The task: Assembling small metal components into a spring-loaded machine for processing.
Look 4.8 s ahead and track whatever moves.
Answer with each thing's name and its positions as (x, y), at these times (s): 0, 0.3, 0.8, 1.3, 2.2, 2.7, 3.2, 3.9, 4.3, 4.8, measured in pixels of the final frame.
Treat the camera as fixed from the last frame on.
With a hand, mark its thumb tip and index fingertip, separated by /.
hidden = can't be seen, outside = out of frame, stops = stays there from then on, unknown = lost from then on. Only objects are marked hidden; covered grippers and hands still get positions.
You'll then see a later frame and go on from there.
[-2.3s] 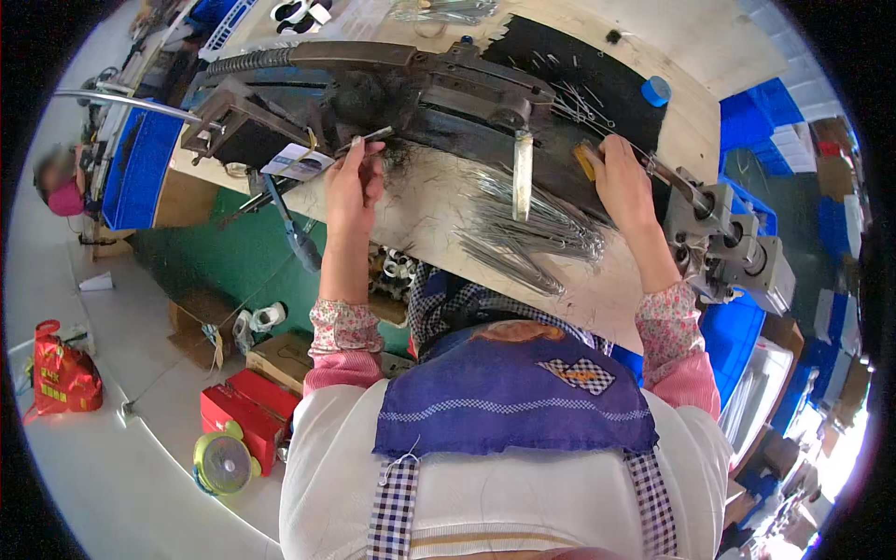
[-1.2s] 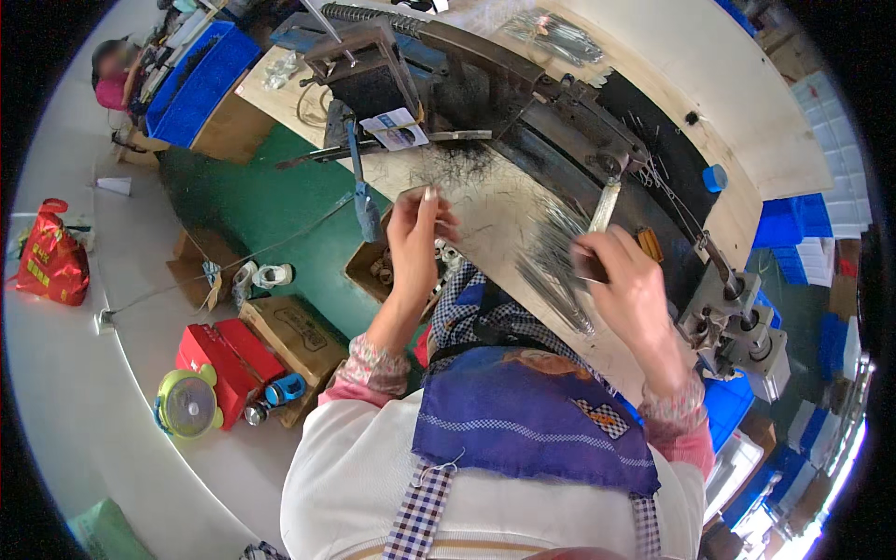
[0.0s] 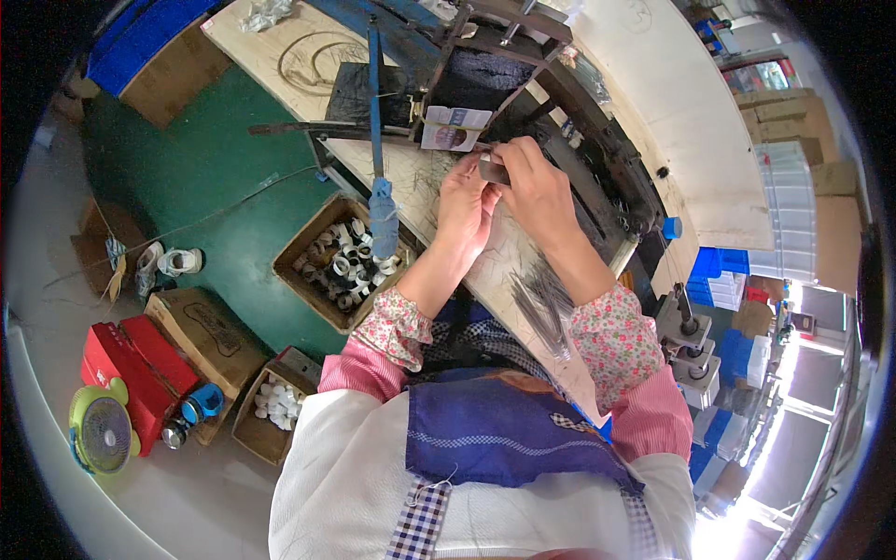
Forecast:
small flat metal comb plate: (494, 171) (493, 169) (476, 166) (475, 155) hidden hidden hidden (553, 339) (568, 330) (586, 318)
blue-handled cutter lever: (382, 220) (382, 220) (382, 220) (382, 220) (382, 220) (304, 188) (243, 166) (398, 224) stops
left hand: (488, 163)/(490, 152) (486, 172)/(494, 162) (438, 150)/(438, 149) (429, 140)/(430, 145) (541, 48)/outside (526, 89)/outside (242, 166)/(204, 132) (552, 267)/(585, 236) (543, 231)/(529, 246) (467, 144)/(475, 158)
right hand: (503, 175)/(500, 153) (502, 180)/(503, 155) (484, 166)/(478, 124) (488, 149)/(494, 110) unknown

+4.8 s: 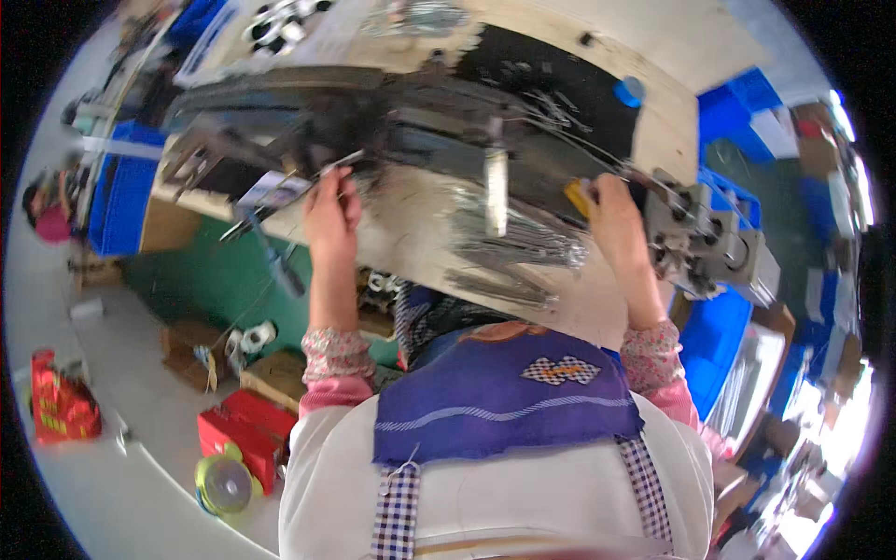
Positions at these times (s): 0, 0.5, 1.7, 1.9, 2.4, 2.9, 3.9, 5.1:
yellow bristle holder: (578, 197) (564, 239) (540, 131) (547, 138) (538, 132) (540, 130) (524, 132) (566, 180)
small flat metal comb plate: (552, 249) (564, 227) (583, 104) (564, 123) (549, 125) (552, 107) hidden (696, 300)
tuft of black bristles: (353, 168) hidden (550, 119) (550, 118) (549, 114) (553, 120) (551, 127) (566, 136)
left hand: (329, 170)/(346, 173) (577, 152)/(576, 176) (488, 110)/(567, 131) (489, 122)/(566, 134) (484, 117)/(552, 130) (478, 110)/(552, 126) (502, 109)/(532, 129) (491, 273)/(453, 177)
right hand: (589, 193)/(596, 187) (576, 233)/(584, 224) (610, 139)/(586, 103) (592, 148)/(576, 119) (583, 140)/(569, 128) (572, 119)/(563, 108) (566, 171)/(571, 152) (669, 274)/(673, 271)

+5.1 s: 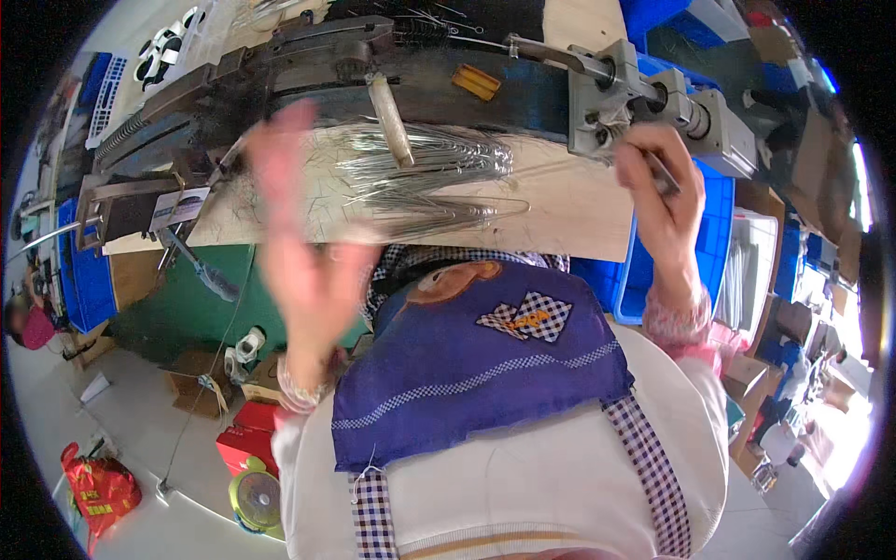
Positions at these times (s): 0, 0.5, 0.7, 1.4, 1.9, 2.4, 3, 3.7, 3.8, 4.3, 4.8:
yellow bristle holder: (476, 81) (476, 81) (476, 81) (476, 81) (476, 81) (476, 81) (515, 166) (409, 36) (427, 37) (406, 36) (397, 34)
small flat metal comb plate: (661, 174) (460, 36) (462, 52) (465, 52) (381, 38) (451, 81) (529, 146) (416, 28) (446, 6) (437, 1) (404, 22)
sliding clamp with silver handle: (391, 120) (374, 101) (331, 63) (360, 115) stops
tuft of black bristles: hidden hidden hidden hidden hidden hidden (340, 71) (407, 23) (409, 23) (391, 17) (375, 17)
U-shaped metal wire: (455, 38) (429, 29) (426, 39) hidden hidden hidden hidden hidden hidden hidden hidden
U-shaped metal wire: hidden (359, 87) (360, 76) (361, 44) (362, 28) (385, 17) stops
left hand: (369, 209)/(287, 124) (396, 118)/(421, 133) (296, 77)/(326, 84) (467, 66)/(452, 72) (291, 116)/(327, 128) (292, 154)/(313, 167) (351, 91)/(389, 111) (413, 42)/(435, 58) (410, 38)/(437, 59) (332, 37)/(431, 24) (324, 48)/(407, 26)
right hand: (615, 149)/(619, 143) (491, 41)/(473, 33) (485, 52)/(475, 45) (486, 47)/(488, 31) (370, 41)/(371, 28) (434, 106)/(416, 93) (512, 153)/(535, 142) (438, 27)/(419, 21) (439, 23)/(423, 17) (478, 23)/(433, 2) (434, 21)/(418, 15)

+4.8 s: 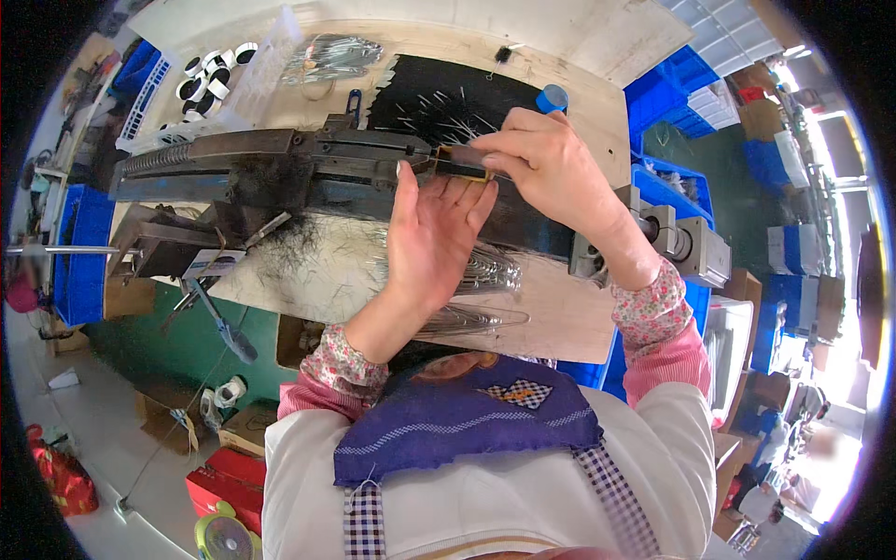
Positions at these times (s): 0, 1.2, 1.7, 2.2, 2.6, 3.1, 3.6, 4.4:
yellow bristle holder: (462, 165) (495, 201) stops
small flat metal comb plate: (469, 154) (522, 314) (590, 312) (600, 266) (528, 178) (492, 135) (497, 175) (461, 161)
sliding clamp with silver handle: (425, 238) (425, 238) (425, 238) (425, 238) (428, 225) (339, 224) (339, 224) (413, 228)
blue-handled cutter lever: (237, 343) (237, 343) (184, 352) (251, 338) stops
tuft of black bristles: (459, 158) (486, 176) (486, 176) (486, 176) (486, 176) (477, 124) hidden hidden
U-shaped metal wire: (486, 186) (486, 186) (486, 186) (486, 186) (512, 180) (484, 131) hidden hidden
U-shaped metal wire: hidden hidden hidden hidden (453, 223) (466, 194) (477, 168) (441, 160)
left hand: (400, 161)/(470, 157) (481, 218)/(490, 201) (194, 350)/(158, 348) (454, 311)/(435, 236) (453, 267)/(465, 278) (347, 281)/(366, 265) (463, 183)/(466, 174) (438, 232)/(430, 224)
right hand: (493, 160)/(481, 150) (528, 319)/(532, 305) (566, 307)/(573, 300) (566, 256)/(568, 244) (543, 188)/(540, 177) (513, 151)/(514, 142) (510, 176)/(504, 166) (453, 160)/(453, 149)

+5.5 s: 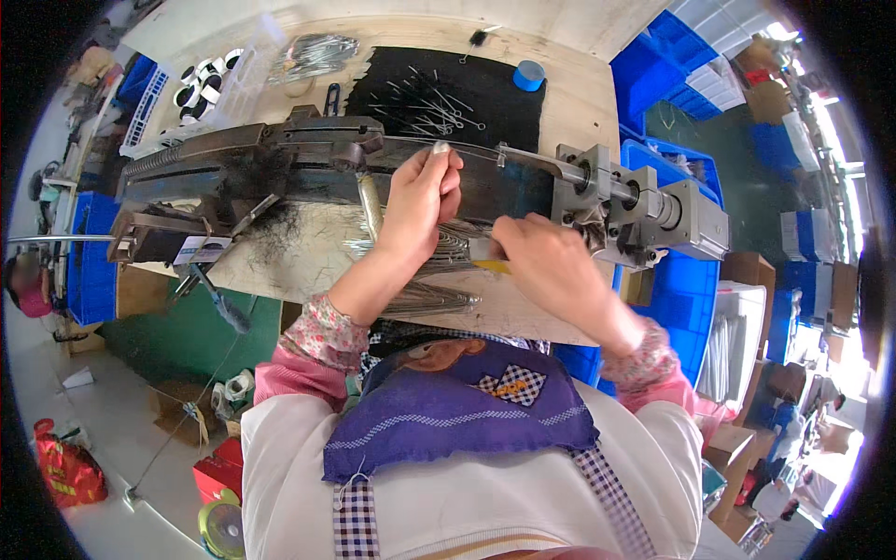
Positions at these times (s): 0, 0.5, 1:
yellow bristle holder: (491, 265) (436, 137) (423, 135)
small flat metal comb plate: (486, 249) (442, 104) (437, 97)
left hand: (445, 146)/(457, 165) (422, 140)/(439, 158) (361, 133)/(441, 125)
right hand: (510, 237)/(512, 225) (445, 131)/(433, 123) (468, 116)/(448, 90)

